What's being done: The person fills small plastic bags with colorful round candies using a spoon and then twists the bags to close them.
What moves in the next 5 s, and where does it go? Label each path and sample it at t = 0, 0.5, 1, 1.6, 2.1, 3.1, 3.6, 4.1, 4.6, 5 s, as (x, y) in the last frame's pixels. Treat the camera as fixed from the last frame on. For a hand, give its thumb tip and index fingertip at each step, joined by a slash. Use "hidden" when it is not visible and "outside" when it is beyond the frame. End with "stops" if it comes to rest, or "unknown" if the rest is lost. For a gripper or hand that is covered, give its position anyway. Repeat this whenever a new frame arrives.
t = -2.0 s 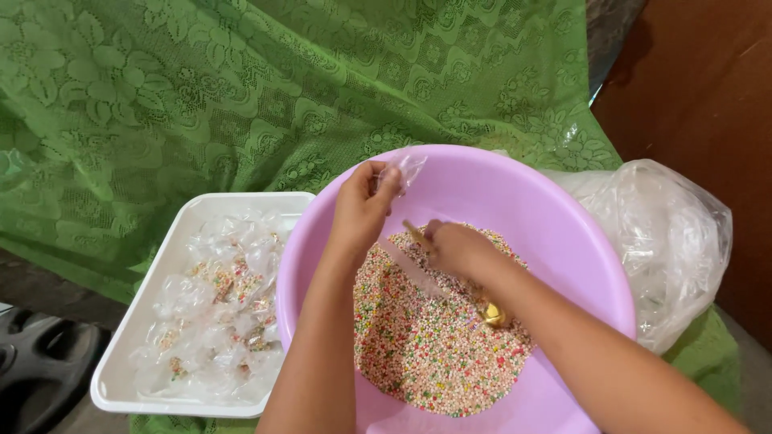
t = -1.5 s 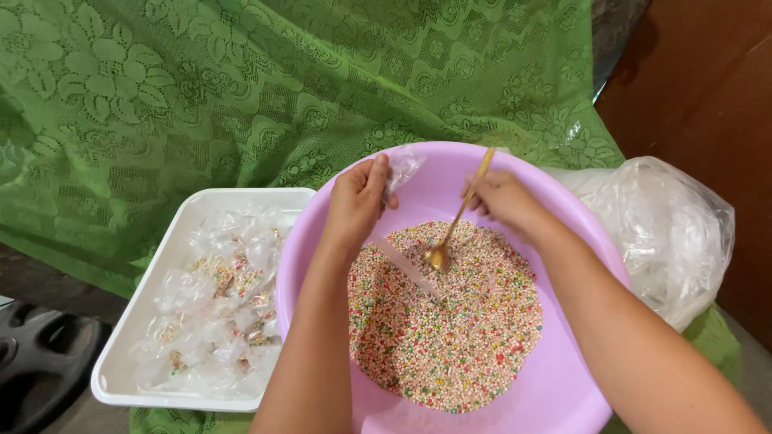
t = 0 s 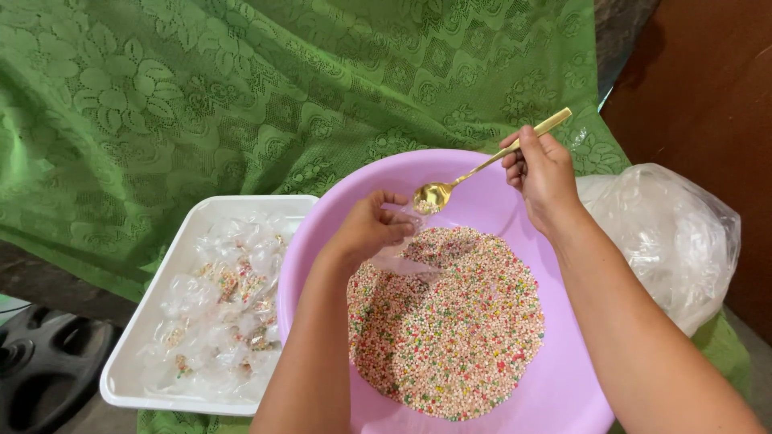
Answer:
long gold spoon: (489, 163) (479, 158) (484, 173) (458, 190) (480, 165) (507, 181) (423, 194) (453, 167) (460, 171) (473, 210)
small clear plastic bag: (393, 241) (396, 242) (387, 233) (387, 245) (387, 246) (398, 241) (409, 241) (420, 215) (422, 248) (378, 204)
left hand: (413, 230)/(405, 204) (421, 230)/(412, 190) (395, 211)/(389, 168) (391, 223)/(396, 179) (394, 224)/(396, 188) (403, 221)/(391, 173) (420, 226)/(415, 172) (436, 217)/(440, 211) (437, 223)/(435, 196) (365, 164)/(381, 173)
right hand: (527, 127)/(504, 142) (521, 121)/(497, 137) (511, 143)/(496, 155) (478, 166)/(463, 178) (517, 135)/(499, 145) (525, 117)/(497, 138) (419, 199)/(417, 195) (437, 173)/(440, 173) (426, 183)/(433, 183) (458, 163)/(442, 179)

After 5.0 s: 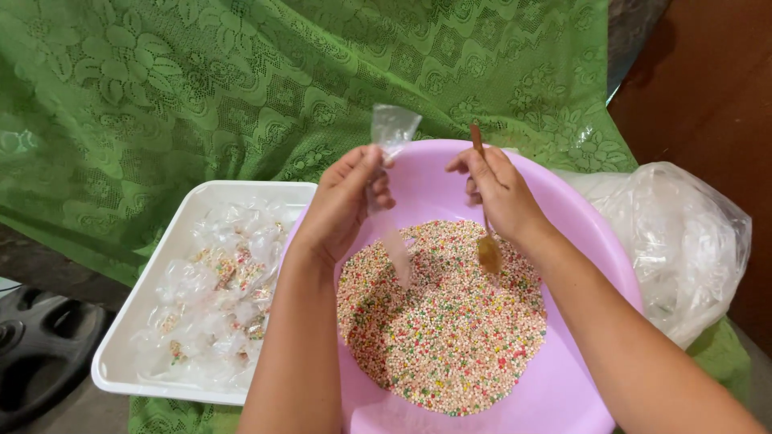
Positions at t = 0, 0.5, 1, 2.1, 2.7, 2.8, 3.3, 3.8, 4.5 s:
long gold spoon: (484, 203) (441, 215) (510, 157) (540, 126) (435, 207) (436, 202) (516, 145) (518, 136) (484, 202)
small clear plastic bag: (386, 193) (369, 189) (389, 203) (393, 199) (393, 195) (386, 197) (390, 207) (390, 207) (384, 178)
left hand: (375, 151)/(390, 161) (364, 142)/(385, 155) (404, 174)/(400, 189) (422, 200)/(425, 199) (398, 154)/(418, 185) (391, 153)/(406, 185) (387, 163)/(394, 209) (383, 161)/(394, 207) (374, 138)/(396, 151)
right hand: (471, 153)/(452, 170) (456, 187)/(439, 201) (561, 119)/(531, 134) (609, 106)/(565, 113) (457, 185)/(439, 195) (465, 176)/(447, 184) (559, 119)/(536, 129) (562, 109)/(536, 121) (485, 156)/(480, 186)

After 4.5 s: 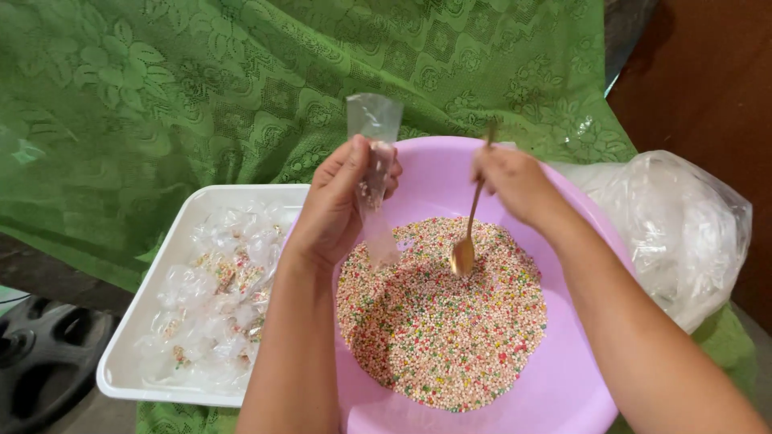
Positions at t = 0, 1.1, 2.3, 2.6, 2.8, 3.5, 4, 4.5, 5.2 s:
long gold spoon: (476, 199) (459, 278) stops
small clear plastic bag: (375, 178) (454, 172) (438, 161) (430, 178) (427, 168) (183, 168) hidden hidden hidden
small clear plastic bag: hidden hidden hidden hidden hidden hidden hidden (487, 128) (428, 225)
left hand: (362, 140)/(386, 152) (421, 205)/(405, 203) (433, 175)/(425, 165) (430, 170)/(435, 181) (435, 168)/(440, 177) (161, 170)/(155, 175) (260, 261)/(252, 252) (488, 150)/(474, 156) (420, 151)/(431, 161)
right hand: (478, 153)/(475, 182) (490, 157)/(487, 139) (442, 167)/(446, 167) (451, 152)/(454, 156) (436, 163)/(441, 163) (534, 166)/(529, 161) (644, 256)/(640, 251) (510, 141)/(511, 138) (467, 157)/(453, 144)

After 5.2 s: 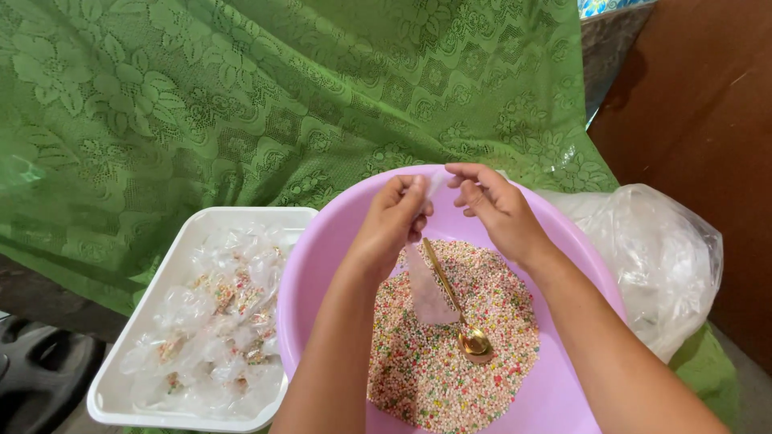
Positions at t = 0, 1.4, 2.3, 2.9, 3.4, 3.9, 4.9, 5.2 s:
long gold spoon: (454, 298) (454, 298) (470, 242) (444, 244) (491, 192) (490, 184) (441, 222) (502, 182)
small clear plastic bag: (426, 247) (425, 237) (396, 240) (391, 233) (399, 262) (405, 261) (392, 261) (390, 258)
left hand: (420, 178)/(428, 187) (451, 198)/(445, 186) (385, 160)/(403, 188) (387, 163)/(397, 189) (395, 200)/(391, 226) (410, 198)/(410, 224) (391, 169)/(400, 209) (387, 189)/(392, 222)
right hand: (463, 184)/(450, 172) (456, 187)/(458, 179) (466, 211)/(469, 223) (451, 219)/(445, 232) (521, 162)/(506, 172) (522, 154)/(500, 167) (461, 200)/(448, 207) (528, 158)/(518, 164)

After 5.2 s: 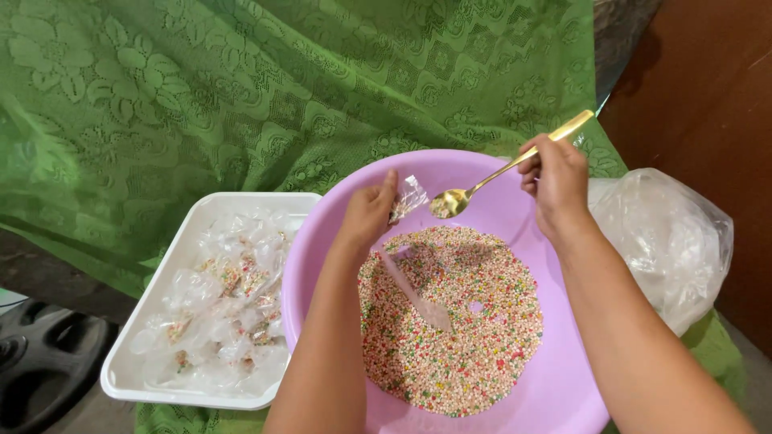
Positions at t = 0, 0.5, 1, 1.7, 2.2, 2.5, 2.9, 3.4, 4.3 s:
long gold spoon: (507, 166) (507, 149) (472, 261) (460, 198) (503, 166) (486, 161) (500, 172) (446, 232) (483, 168)
small clear plastic bag: (393, 244) (404, 243) (404, 199) (388, 235) (389, 246) (386, 247) (386, 240) (385, 240) (391, 249)
left hand: (391, 175)/(396, 208) (407, 173)/(413, 206) (377, 141)/(404, 139) (392, 166)/(401, 208) (399, 181)/(407, 222) (396, 179)/(405, 220) (393, 172)/(401, 210) (394, 169)/(398, 199) (396, 172)/(409, 210)
right hand: (534, 143)/(523, 149) (538, 123)/(516, 139) (447, 225)/(456, 239) (483, 173)/(466, 184) (537, 139)/(519, 150) (518, 132)/(498, 145) (525, 141)/(511, 155) (458, 199)/(447, 213) (500, 147)/(482, 162)

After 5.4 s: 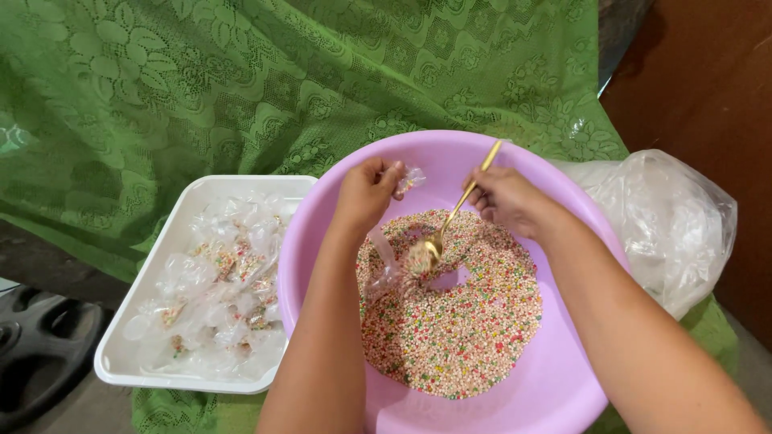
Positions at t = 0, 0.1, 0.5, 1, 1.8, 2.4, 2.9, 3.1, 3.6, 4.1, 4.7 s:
long gold spoon: (460, 205) (472, 188) (520, 142) (534, 136) (554, 117) (454, 280) stops
small clear plastic bag: (384, 229) (384, 229) (388, 228) (390, 228) (393, 208) (408, 197) (470, 158) (480, 156) (428, 179) (431, 157) (447, 180)
left hand: (398, 168)/(403, 178) (398, 167)/(404, 183) (404, 166)/(411, 193) (424, 176)/(417, 195) (409, 148)/(424, 157) (414, 130)/(423, 130) (459, 204)/(457, 206) (444, 211)/(429, 215) (418, 146)/(426, 156) (437, 153)/(437, 150) (450, 160)/(457, 166)
right hand: (474, 171)/(465, 186) (495, 148)/(482, 162) (559, 110)/(537, 123) (576, 106)/(554, 118) (600, 98)/(569, 110) (427, 169)/(419, 176) (495, 119)/(501, 119) (525, 106)/(527, 109) (430, 208)/(432, 206) (412, 191)/(436, 169) (462, 163)/(459, 149)

